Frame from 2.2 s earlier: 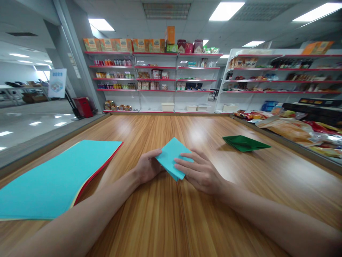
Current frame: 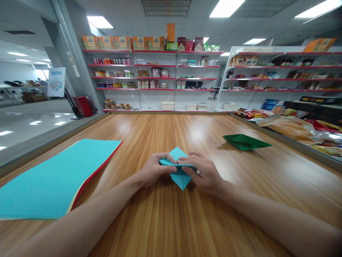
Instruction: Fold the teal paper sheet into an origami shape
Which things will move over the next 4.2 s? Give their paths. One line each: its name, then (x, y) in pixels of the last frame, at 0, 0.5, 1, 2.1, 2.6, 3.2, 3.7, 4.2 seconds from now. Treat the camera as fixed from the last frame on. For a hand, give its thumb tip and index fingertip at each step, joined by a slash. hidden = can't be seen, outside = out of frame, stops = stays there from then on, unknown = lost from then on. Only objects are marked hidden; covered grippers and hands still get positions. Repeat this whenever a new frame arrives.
left hand: (178, 170)/(175, 164) (176, 166)/(173, 161) (178, 165)/(186, 162) (176, 160)/(164, 173) (174, 159)/(165, 173) (175, 159)/(170, 173) (177, 168)/(175, 172) (176, 165)/(170, 175)
right hand: (184, 168)/(178, 164) (187, 161)/(183, 158) (185, 163)/(183, 153) (188, 158)/(192, 167) (187, 160)/(186, 156) (192, 154)/(182, 155) (186, 164)/(188, 170) (190, 158)/(185, 157)

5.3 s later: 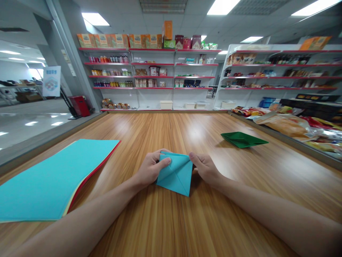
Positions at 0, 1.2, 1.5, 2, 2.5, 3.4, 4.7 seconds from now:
left hand: (173, 159)/(175, 164) (175, 162)/(173, 172) (176, 161)/(176, 170) (177, 161)/(174, 169) (177, 160)/(175, 168) (180, 160)/(178, 171) (175, 158)/(175, 166)
right hand: (189, 155)/(191, 171) (190, 158)/(197, 173) (187, 165)/(197, 174) (187, 162)/(195, 172) (188, 160)/(195, 172) (191, 158)/(199, 172) (191, 157)/(193, 168)

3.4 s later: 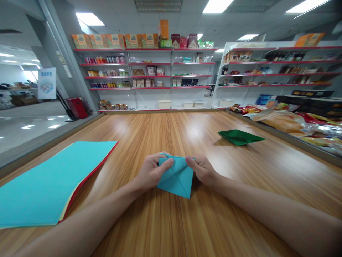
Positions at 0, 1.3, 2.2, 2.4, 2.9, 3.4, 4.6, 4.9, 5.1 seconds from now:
folded teal paper: (176, 176) (171, 175) (172, 176) (172, 175) (172, 176) (172, 177) (181, 161) (175, 151) (178, 153)
left hand: (175, 160)/(174, 171) (171, 159)/(171, 166) (171, 159)/(164, 169) (170, 158)/(165, 168) (170, 159)/(164, 169) (172, 160)/(172, 168) (175, 161)/(173, 179) (171, 156)/(171, 172) (171, 158)/(174, 172)
right hand: (187, 158)/(195, 172) (187, 157)/(189, 168) (188, 159)/(190, 170) (187, 159)/(191, 171) (186, 160)/(189, 171) (184, 159)/(192, 174) (190, 146)/(194, 157) (183, 153)/(185, 165) (181, 158)/(182, 169)

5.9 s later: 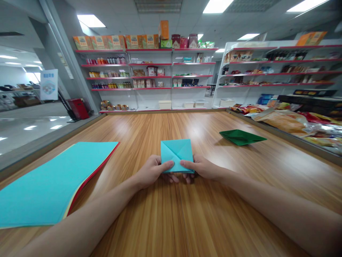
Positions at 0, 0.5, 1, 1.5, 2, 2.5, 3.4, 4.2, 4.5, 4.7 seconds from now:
left hand: (175, 163)/(179, 172) (172, 162)/(175, 172) (173, 162)/(175, 172) (173, 162)/(174, 170) (172, 162)/(174, 171) (171, 156)/(171, 165) (180, 160)/(180, 170) (176, 165)/(182, 173) (175, 165)/(177, 175) (174, 164)/(177, 174)
right hand: (181, 162)/(186, 177) (184, 173)/(190, 181) (184, 166)/(192, 182) (189, 161)/(189, 182) (186, 162)/(193, 183) (188, 161)/(186, 177) (199, 156)/(199, 169) (188, 167)/(196, 179) (186, 172)/(195, 188) (186, 172)/(197, 187)

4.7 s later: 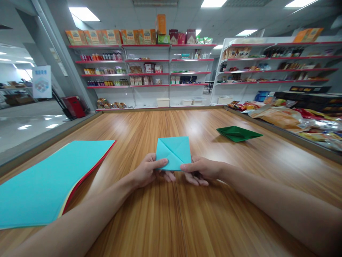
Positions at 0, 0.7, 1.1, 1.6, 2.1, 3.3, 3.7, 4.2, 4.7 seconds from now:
folded teal paper: (173, 153) (176, 155) (177, 151) (166, 148) (175, 156) (180, 156) stops
left hand: (169, 161)/(173, 171) (171, 161)/(174, 171) (169, 157)/(169, 164) (164, 152)/(160, 145) (163, 150)/(164, 145) (168, 153)/(163, 154) (166, 154)/(165, 156) stops
right hand: (181, 168)/(193, 183) (183, 163)/(185, 181) (182, 165)/(190, 178) (175, 159)/(184, 149) (180, 159)/(184, 161) (183, 155)/(181, 159) (184, 156)/(180, 158) (184, 157)/(181, 158) (183, 156)/(183, 161)

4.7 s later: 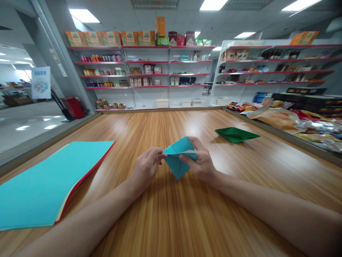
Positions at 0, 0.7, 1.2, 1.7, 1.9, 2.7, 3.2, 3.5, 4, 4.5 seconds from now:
folded teal paper: (180, 157) (180, 158) (180, 160) (178, 158) (180, 160) (180, 164) (179, 166) (178, 169) (179, 166) (181, 168)
left hand: (162, 155)/(164, 158) (163, 155)/(164, 159) (162, 156)/(164, 160) (170, 159)/(164, 154) (169, 159)/(163, 160) (170, 162)/(168, 155) (170, 161)/(165, 174) (168, 160)/(161, 175) (172, 161)/(165, 171) (173, 161)/(170, 157)
right hand: (181, 156)/(181, 161) (181, 156)/(181, 162) (182, 156)/(181, 161) (181, 156)/(180, 162) (183, 155)/(182, 161) (182, 156)/(184, 166) (181, 155)/(184, 165) (180, 157)/(183, 165) (183, 152)/(186, 161) (184, 150)/(185, 160)

